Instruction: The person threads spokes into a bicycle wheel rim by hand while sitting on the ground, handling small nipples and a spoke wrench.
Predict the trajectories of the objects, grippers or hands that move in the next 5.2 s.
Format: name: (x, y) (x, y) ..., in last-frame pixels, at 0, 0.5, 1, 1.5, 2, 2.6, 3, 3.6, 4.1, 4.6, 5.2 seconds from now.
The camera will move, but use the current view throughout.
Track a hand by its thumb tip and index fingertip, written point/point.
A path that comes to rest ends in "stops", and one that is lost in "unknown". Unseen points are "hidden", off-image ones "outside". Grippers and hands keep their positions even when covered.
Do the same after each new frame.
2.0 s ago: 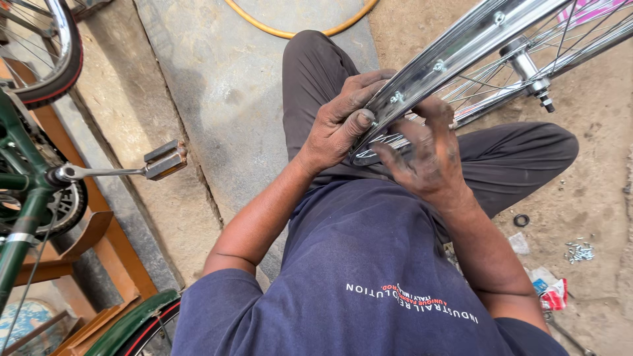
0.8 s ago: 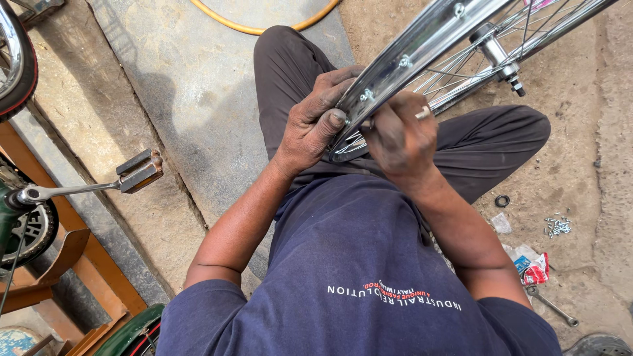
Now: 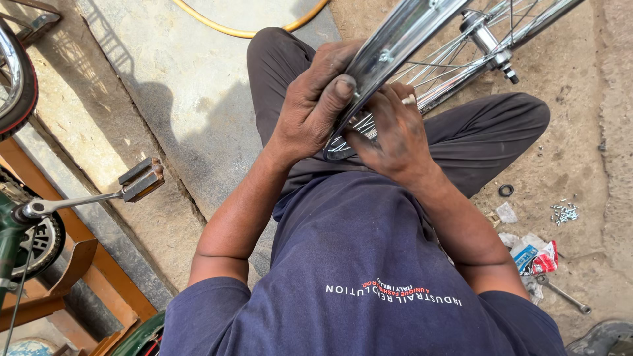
chrome spoked bicycle wheel: (465, 49) (450, 54) (440, 64) (436, 65) (429, 66) (429, 64) (443, 52) (442, 44) (449, 49) (441, 63) (443, 70)
round metal spoke wrench: (371, 115) (375, 108) (363, 107) (353, 107) (346, 112) hidden hidden (342, 114) hidden hidden hidden
left hand: (350, 91)/(370, 48) (327, 112)/(346, 82) (319, 118)/(335, 91) (319, 127)/(331, 105) (311, 121)/(319, 93) (314, 122)/(321, 95) (323, 122)/(325, 92) (319, 119)/(323, 101) (326, 117)/(321, 85) (321, 119)/(323, 99) (329, 128)/(317, 94)
right hand: (345, 128)/(356, 100) (369, 118)/(373, 106) (335, 133)/(332, 115) (357, 112)/(348, 103) (335, 143)/(337, 118) (336, 131)/(323, 106) (331, 113)/(336, 108) (324, 118)/(331, 88) (327, 98)/(334, 97) (335, 124)/(333, 100) (327, 110)/(329, 94)

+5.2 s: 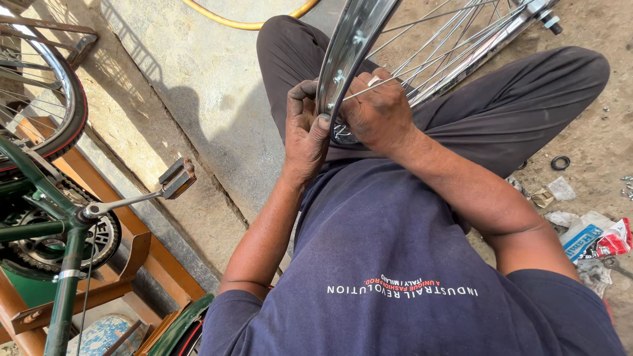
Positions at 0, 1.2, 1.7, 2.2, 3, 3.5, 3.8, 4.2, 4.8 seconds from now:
left hand: (327, 119)/(315, 84) (322, 116)/(314, 82) (326, 114)/(316, 83) (325, 116)/(330, 96) (327, 123)/(335, 103) (325, 120)/(320, 96) (331, 124)/(320, 95) (331, 124)/(323, 94) (329, 119)/(326, 92)
right hand: (328, 98)/(326, 82) (337, 125)/(333, 96) (329, 105)/(334, 93) (333, 120)/(334, 89) (339, 122)/(332, 97) (345, 127)/(345, 119) (336, 109)/(341, 106) (340, 113)/(340, 100) (334, 105)/(326, 93)

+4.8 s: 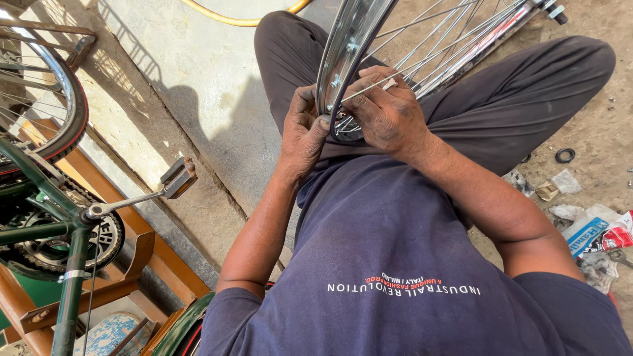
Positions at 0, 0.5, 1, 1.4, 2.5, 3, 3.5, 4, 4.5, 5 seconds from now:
chrome spoked bicycle wheel: (450, 35) (457, 9) (485, 3) outside outside outside outside outside outside outside
round metal spoke wrench: (346, 111) (368, 118) (398, 106) outside hidden hidden hidden hidden hidden hidden
left hand: (330, 118)/(327, 92) (306, 101)/(318, 101) (326, 116)/(336, 114) (348, 113)/(357, 120) (294, 47)/(314, 69) (291, 49)/(311, 71) (287, 47)/(307, 68) (284, 48)/(305, 66) (265, 46)/(287, 66) (273, 58)/(296, 77)
right hand: (335, 104)/(326, 92) (356, 129)/(364, 122) (393, 114)/(394, 100) outside (450, 246)/(457, 240) (455, 218)/(463, 210) (460, 221)/(465, 211) (470, 236)/(473, 223) (576, 219)/(563, 207) outside

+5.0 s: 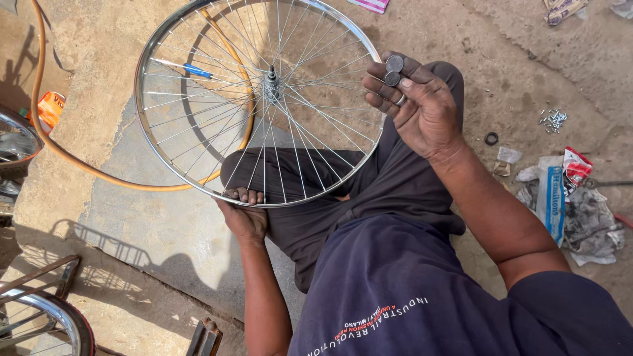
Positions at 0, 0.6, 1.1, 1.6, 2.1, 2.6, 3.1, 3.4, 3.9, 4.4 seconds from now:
chrome spoked bicycle wheel: (270, 89) (259, 104) (213, 101) (220, 106) (212, 100) (202, 104) (196, 87) (193, 79) (227, 65) (283, 48)
silver coins: (394, 70) outside hidden hidden hidden hidden hidden hidden hidden hidden
left hand: (211, 196)/(234, 199) (204, 207)/(229, 206) (180, 213)/(206, 209) (180, 210)/(207, 207) (190, 213)/(213, 206) (193, 217)/(215, 211) (186, 209)/(206, 207) (178, 202)/(200, 205) (154, 179)/(181, 185) (155, 151)/(187, 174)
right hand: (405, 77)/(386, 52) outside unknown

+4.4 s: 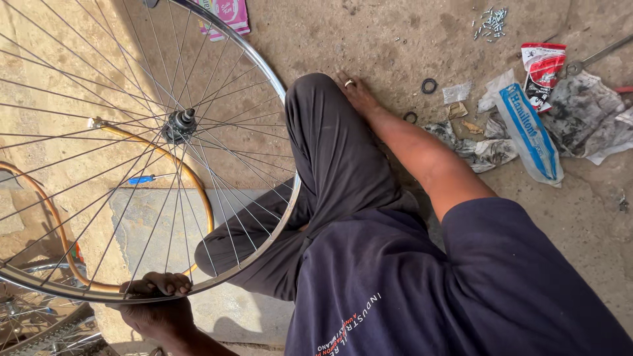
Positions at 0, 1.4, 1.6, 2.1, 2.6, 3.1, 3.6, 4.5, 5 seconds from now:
chrome spoked bicycle wheel: (173, 129) (172, 221) (167, 226) (169, 228) (172, 229) (175, 228) (173, 231) (173, 233) (177, 229)
round metal spoke wrench: hidden (183, 300) (184, 292) (198, 286) (197, 295) (197, 303) (191, 310) (198, 303) (186, 312)
left hand: (111, 299)/(154, 297) (173, 344)/(206, 312) (180, 343)/(208, 312) (184, 336)/(205, 299) (181, 337)/(188, 305) (181, 335)/(189, 303) (181, 339)/(187, 305) (181, 337)/(184, 303) (187, 333)/(186, 301)
right hand: (325, 94)/(316, 63) (192, 316)/(162, 309) (202, 309)/(167, 304) (203, 290)/(179, 287) (202, 299)/(175, 307) (197, 296)/(178, 299) (200, 308)/(176, 308) (200, 302)/(173, 307) (211, 323)/(178, 326)

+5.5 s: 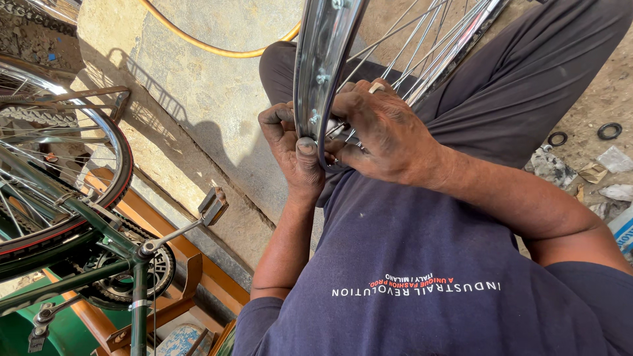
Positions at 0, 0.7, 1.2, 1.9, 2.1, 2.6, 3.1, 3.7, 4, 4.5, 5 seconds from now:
chrome spoked bicycle wheel: (405, 40) (402, 40) (403, 40) (414, 38) (406, 40) (409, 40) (413, 36) (411, 34) (418, 34) (415, 34) (408, 27)
round metal spoke wrench: (337, 129) (332, 128) (332, 130) (335, 130) (336, 131) (332, 132) (338, 112) (333, 123) (330, 130) (325, 129) (318, 125)
left hand: (309, 147)/(291, 112) (308, 141)/(293, 109) (310, 143)/(296, 109) (315, 150)/(306, 113) (312, 144)/(305, 115) (301, 129)/(324, 82) (308, 145)/(313, 103) (303, 149)/(297, 99) (304, 147)/(313, 108) (300, 144)/(313, 107) (294, 144)/(306, 104)
right hand: (327, 153)/(324, 110) (338, 160)/(339, 135) (340, 161)/(339, 130) (326, 132)/(317, 99) (340, 165)/(336, 129) (334, 163)/(330, 126) (353, 116)/(330, 112) (327, 131)/(319, 121) (333, 152)/(328, 134) (336, 155)/(330, 135) (338, 160)/(324, 133)

